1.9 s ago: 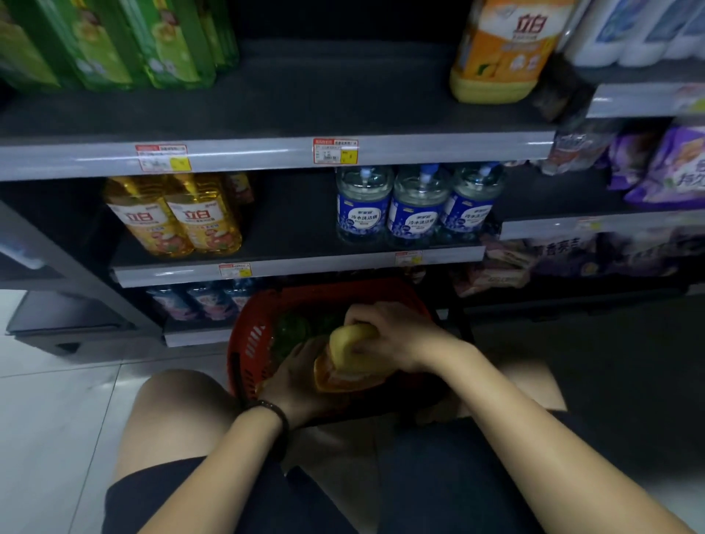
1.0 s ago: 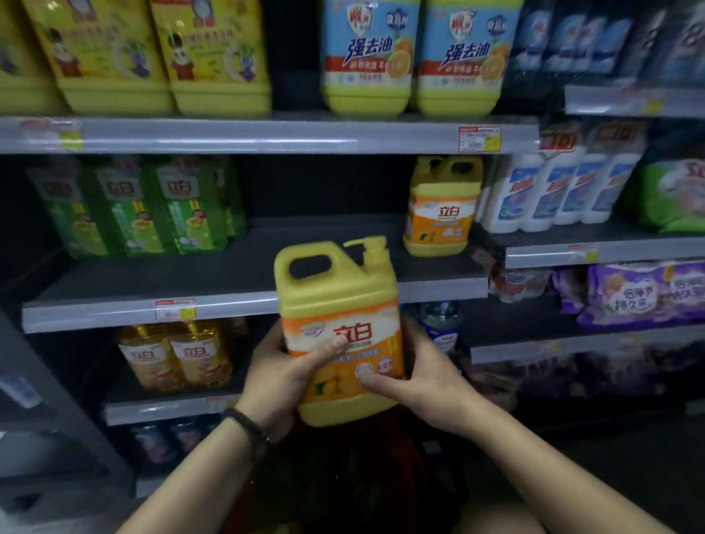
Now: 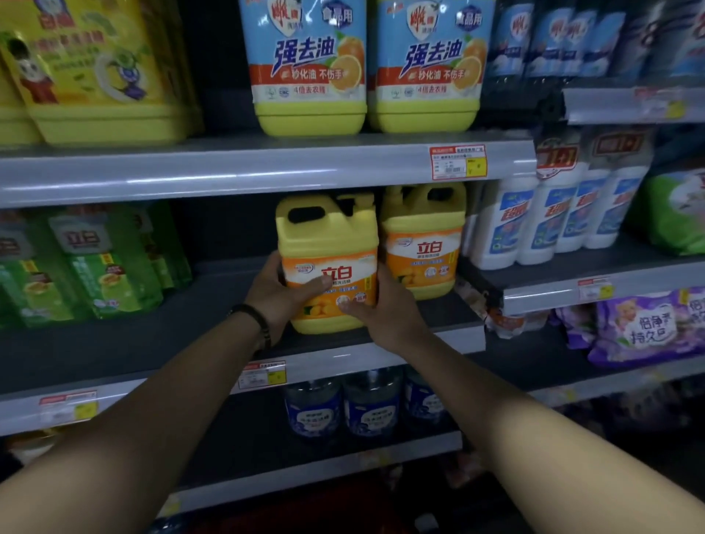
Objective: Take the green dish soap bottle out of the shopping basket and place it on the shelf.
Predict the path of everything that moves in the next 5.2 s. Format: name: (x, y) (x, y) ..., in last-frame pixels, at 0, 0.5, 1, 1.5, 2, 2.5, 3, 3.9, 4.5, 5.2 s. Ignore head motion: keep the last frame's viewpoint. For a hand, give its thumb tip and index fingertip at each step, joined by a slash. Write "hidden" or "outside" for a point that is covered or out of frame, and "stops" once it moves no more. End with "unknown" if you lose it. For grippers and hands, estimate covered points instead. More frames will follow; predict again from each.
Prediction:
yellow detergent jug with orange label: (328, 264) (332, 286) stops
yellow detergent jug with orange label: outside outside outside outside outside outside outside (365, 441) (434, 273) (432, 260)
left hand: (335, 283)/(309, 254) (281, 348)/(272, 313) outside outside outside outside outside (357, 508)/(326, 438) (443, 286)/(419, 256) (419, 296)/(414, 271)
right hand: (342, 303)/(360, 266) (352, 326)/(364, 292) outside outside outside outside outside (394, 510)/(408, 427) (457, 306)/(470, 259) (472, 295)/(477, 253)

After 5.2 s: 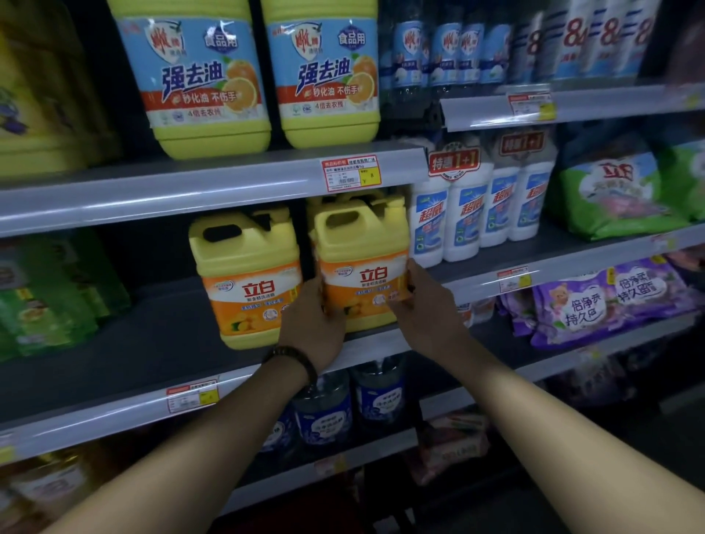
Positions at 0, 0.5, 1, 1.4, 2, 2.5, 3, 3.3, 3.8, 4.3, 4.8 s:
left hand: (339, 302)/(335, 278) (222, 514)/(230, 506) outside outside outside outside outside outside outside outside outside
right hand: (393, 296)/(396, 255) (347, 426)/(337, 415) outside outside outside outside outside outside outside outside outside

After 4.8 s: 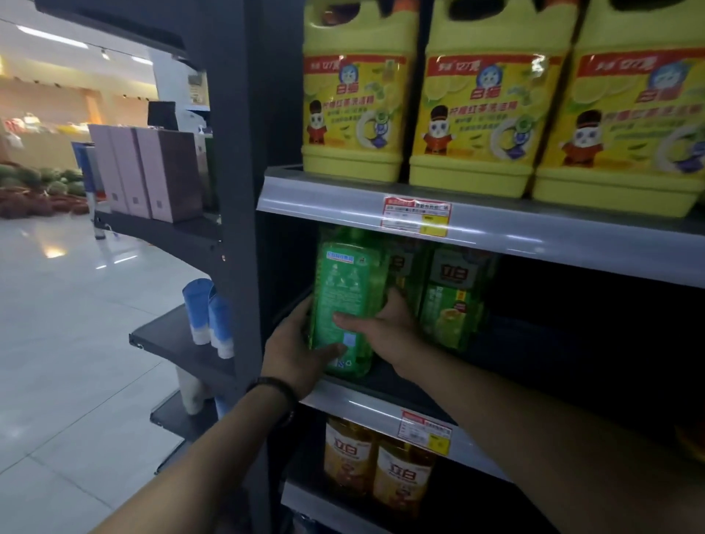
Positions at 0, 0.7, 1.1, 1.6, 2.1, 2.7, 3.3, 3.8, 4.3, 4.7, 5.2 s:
green dish soap pump bottle: (347, 303) (335, 287) stops
green dish soap pump bottle: outside outside outside outside outside outside outside outside outside (458, 468) (422, 340)
left hand: (343, 350)/(331, 298) (334, 339)/(314, 307) (416, 496)/(428, 483) outside outside outside outside outside outside (510, 498)/(483, 455) (422, 383)/(400, 330)
right hand: (334, 321)/(359, 294) (341, 337)/(367, 304) (464, 464)/(456, 439) outside outside outside outside outside outside outside/(510, 470) (420, 353)/(438, 329)

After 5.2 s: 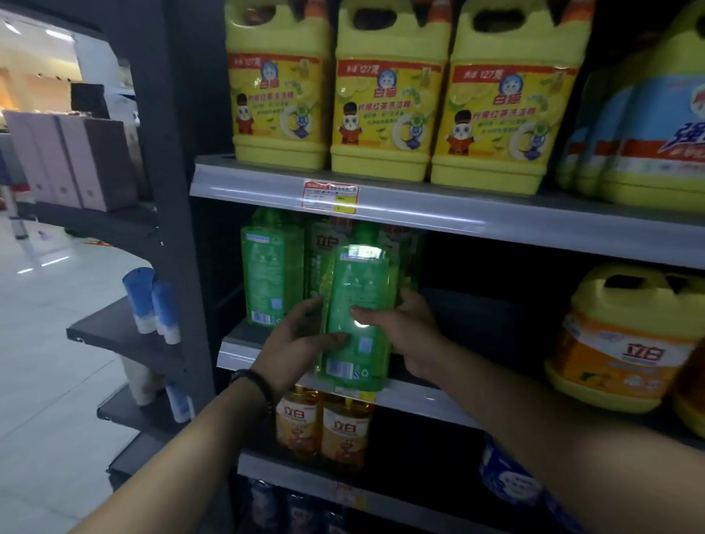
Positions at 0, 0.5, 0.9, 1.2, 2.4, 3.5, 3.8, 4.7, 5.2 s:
green dish soap pump bottle: (358, 312) (332, 280) (332, 279) (339, 281) stops
green dish soap pump bottle: hidden hidden hidden hidden outside outside outside (411, 371) (394, 299)
left hand: (345, 339)/(329, 299) (343, 346)/(297, 290) (343, 340)/(303, 295) (335, 414)/(325, 391) outside outside outside (467, 349)/(420, 336) (384, 311)/(368, 274)
right hand: (344, 315)/(362, 296) (326, 299)/(348, 272) (330, 308)/(356, 278) (367, 379)/(372, 352) outside outside outside (443, 398)/(451, 358) (401, 298)/(424, 280)

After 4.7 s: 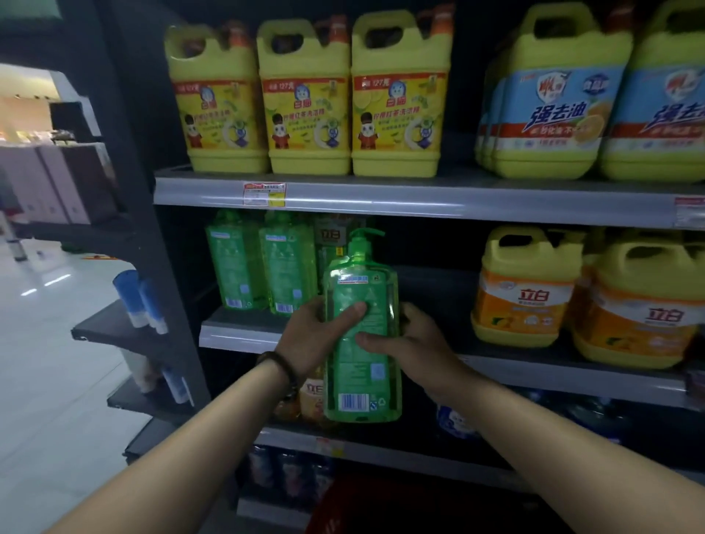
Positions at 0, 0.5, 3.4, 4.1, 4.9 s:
green dish soap pump bottle: (361, 334) (349, 273) (341, 268) stops
green dish soap pump bottle: hidden hidden outside (399, 489) (417, 320)
left hand: (367, 300)/(348, 299) (328, 284)/(314, 256) outside (403, 527)/(387, 465) (416, 298)/(384, 291)
right hand: (356, 340)/(370, 312) (340, 272)/(361, 256) outside (384, 421)/(402, 416) (413, 324)/(418, 307)

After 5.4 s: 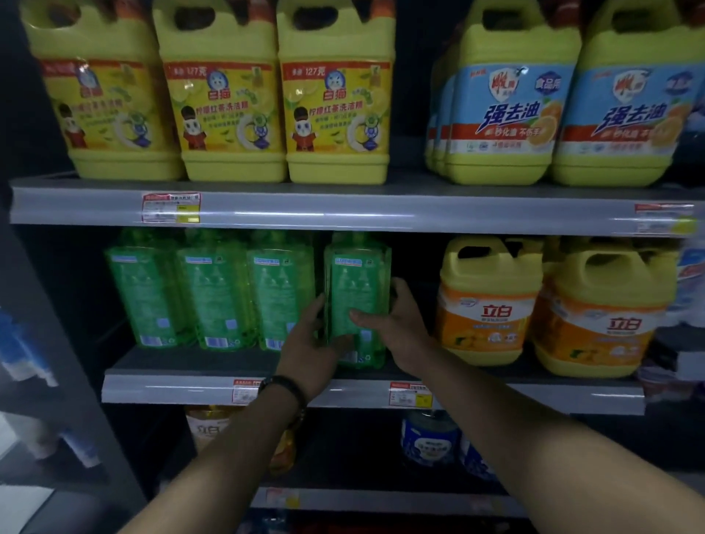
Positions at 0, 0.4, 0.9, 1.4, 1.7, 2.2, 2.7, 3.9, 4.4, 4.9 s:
green dish soap pump bottle: (357, 299) (344, 279) (342, 289) (342, 289) (342, 289) (342, 289) (342, 289) (342, 289) (342, 289) hidden
green dish soap pump bottle: hidden hidden hidden outside outside outside outside (382, 519) (371, 367) (348, 303)
left hand: (350, 337)/(324, 292) (363, 357)/(340, 317) (317, 406)/(330, 389) outside outside outside outside outside/(364, 484) (369, 338)/(340, 328) (329, 321)/(309, 277)
right hand: (350, 315)/(374, 285) (339, 301)/(356, 276) (351, 338)/(360, 316) outside/(397, 531) outside outside outside (399, 462)/(414, 387) (364, 385)/(373, 350) (342, 321)/(362, 289)

